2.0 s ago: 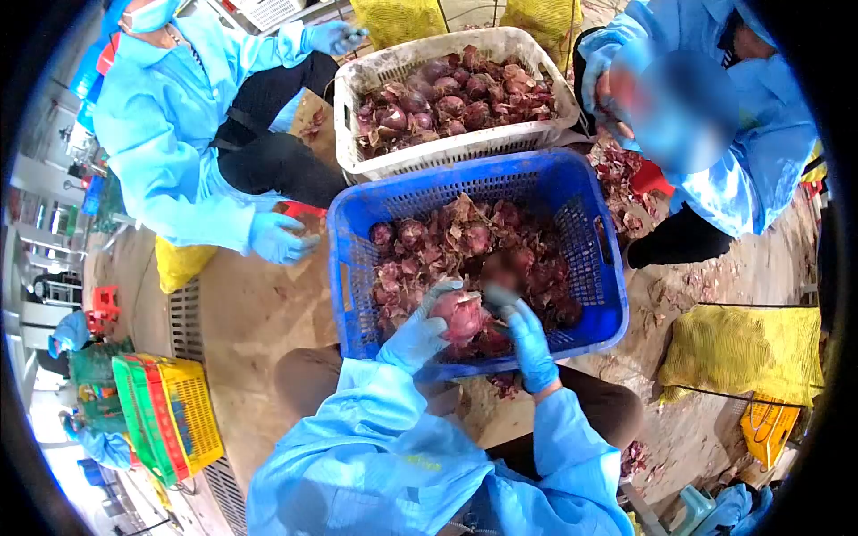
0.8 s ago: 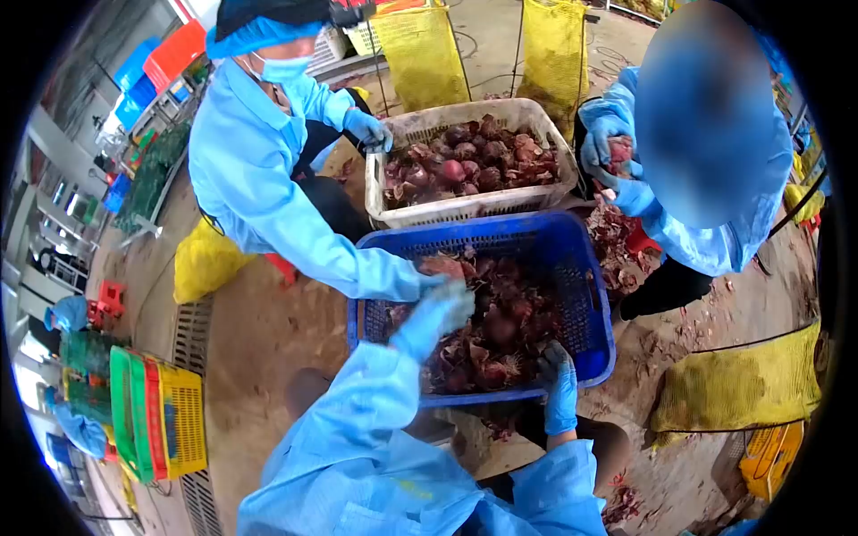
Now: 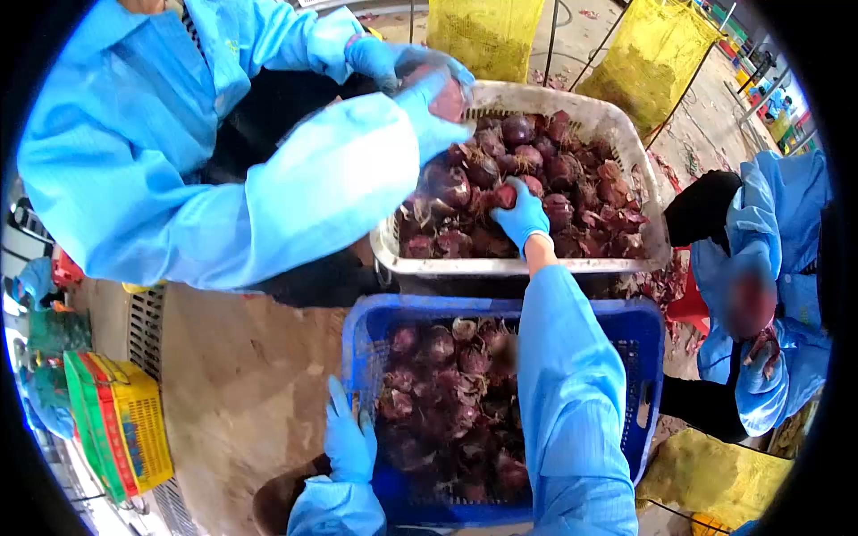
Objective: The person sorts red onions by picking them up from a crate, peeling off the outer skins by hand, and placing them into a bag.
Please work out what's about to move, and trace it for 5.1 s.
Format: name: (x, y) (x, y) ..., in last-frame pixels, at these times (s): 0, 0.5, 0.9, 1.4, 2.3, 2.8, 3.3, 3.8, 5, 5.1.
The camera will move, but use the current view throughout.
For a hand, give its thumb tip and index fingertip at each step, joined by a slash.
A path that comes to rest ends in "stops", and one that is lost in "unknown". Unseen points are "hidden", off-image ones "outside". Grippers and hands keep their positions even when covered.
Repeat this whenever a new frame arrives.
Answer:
red onion: (507, 196) outside hidden hidden hidden hidden hidden hidden hidden hidden
red onion: hidden hidden hidden hidden (451, 462) (559, 442) (550, 459) outside hidden hidden
left hand: (364, 416)/(327, 380) (362, 422)/(331, 387) (363, 424)/(346, 394) (424, 486)/(387, 443) (452, 446)/(438, 433) (543, 458)/(539, 437) (526, 512)/(535, 465) outside/(589, 531) (363, 445)/(369, 438) (373, 442)/(377, 438)
right hand: (496, 209)/(514, 179) (677, 466)/(656, 440) unknown

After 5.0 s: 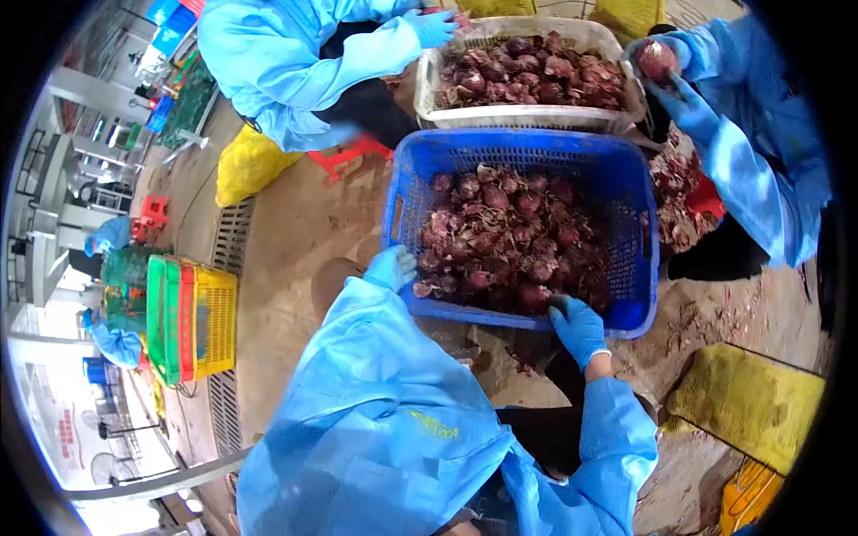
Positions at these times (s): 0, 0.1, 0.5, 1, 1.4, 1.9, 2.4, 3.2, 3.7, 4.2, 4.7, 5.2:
red onion: hidden hidden (456, 251) (452, 208) (489, 256) (645, 329) (619, 330) hidden hidden hidden hidden hidden
red onion: hidden hidden hidden hidden hidden hidden (490, 211) (507, 116) (513, 61) stops
red onion: hidden hidden hidden hidden hidden hidden hidden hidden hidden hidden (481, 262) (495, 284)
left hand: (400, 243)/(407, 246) (410, 253)/(415, 257) (430, 245)/(440, 254) (464, 220)/(452, 195) (492, 286)/(483, 216) (504, 292)/(497, 254) (470, 184)/(491, 189) (419, 247)/(425, 246) (430, 242)/(429, 231) (453, 295)/(456, 274) (482, 279)/(491, 243) (492, 304)/(504, 256)
right hand: (557, 310)/(561, 300) (556, 302)/(561, 297) (562, 295)/(565, 291) (561, 296)/(565, 290) (484, 264)/(494, 235) (616, 319)/(630, 312) (597, 321)/(611, 299) unknown

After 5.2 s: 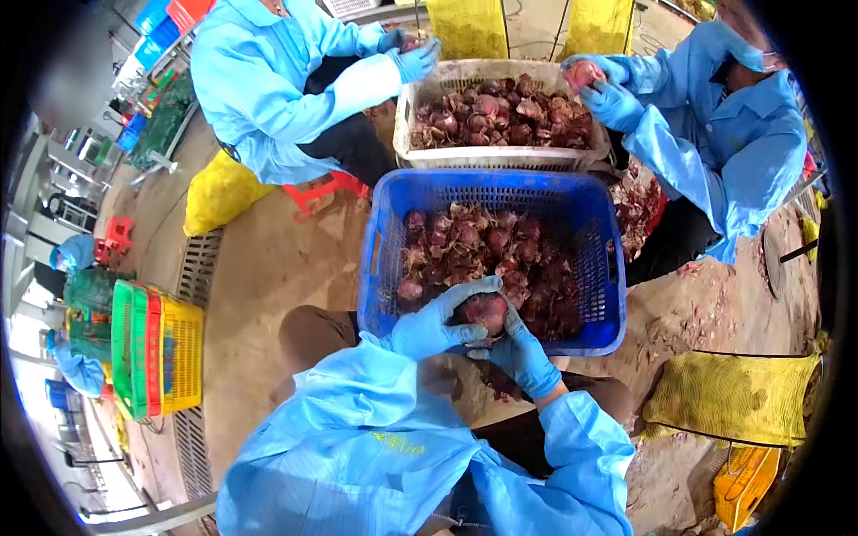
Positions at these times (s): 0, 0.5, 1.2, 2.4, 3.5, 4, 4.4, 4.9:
red onion: (483, 314) (511, 315) (505, 286) hidden hidden hidden hidden hidden
red onion: hidden hidden hidden (443, 297) (637, 310) (525, 348) (505, 372) (704, 416)
dark red onion: hidden hidden hidden hidden (483, 318) (490, 294) (497, 323) (742, 382)
left hand: (481, 332)/(490, 287) (491, 338)/(503, 284) (401, 270)/(394, 255) (461, 295)/(470, 284) (486, 293)/(495, 305) (486, 261)/(507, 285) (502, 287)/(478, 300) (481, 285)/(479, 285)
right hand: (512, 315)/(489, 294) (549, 305)/(498, 293) (542, 262)/(508, 259) (471, 310)/(478, 273) (663, 293)/(638, 278) (522, 318)/(519, 289) (514, 336)/(497, 315) (731, 406)/(729, 382)

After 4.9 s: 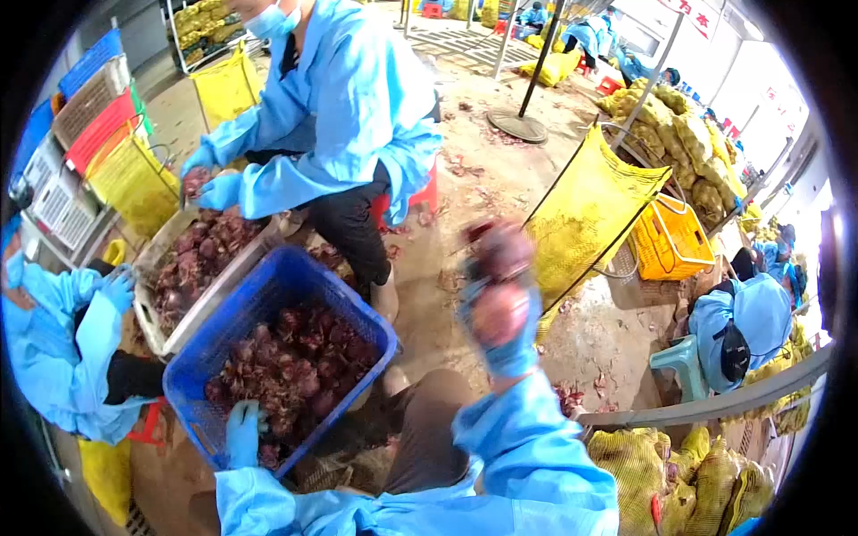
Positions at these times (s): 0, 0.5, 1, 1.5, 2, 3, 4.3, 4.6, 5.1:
large red onion: hidden hidden hidden hidden (292, 388) (397, 292) (569, 296) (696, 171) hidden
left hand: (253, 405)/(256, 404) (249, 455)/(249, 457) (280, 419)/(279, 420) (338, 401)/(320, 402) (309, 404)/(283, 373) (311, 371)/(305, 354) (254, 418)/(257, 413) (240, 438)/(240, 436) (257, 441)/(256, 437)
right hand: (515, 277)/(490, 266) (651, 156)/(652, 151) (449, 285)/(436, 267) (372, 293)/(364, 286) (306, 389)/(303, 352) (412, 281)/(400, 286) (585, 302)/(576, 282) (685, 164)/(717, 165) (392, 358)/(372, 343)

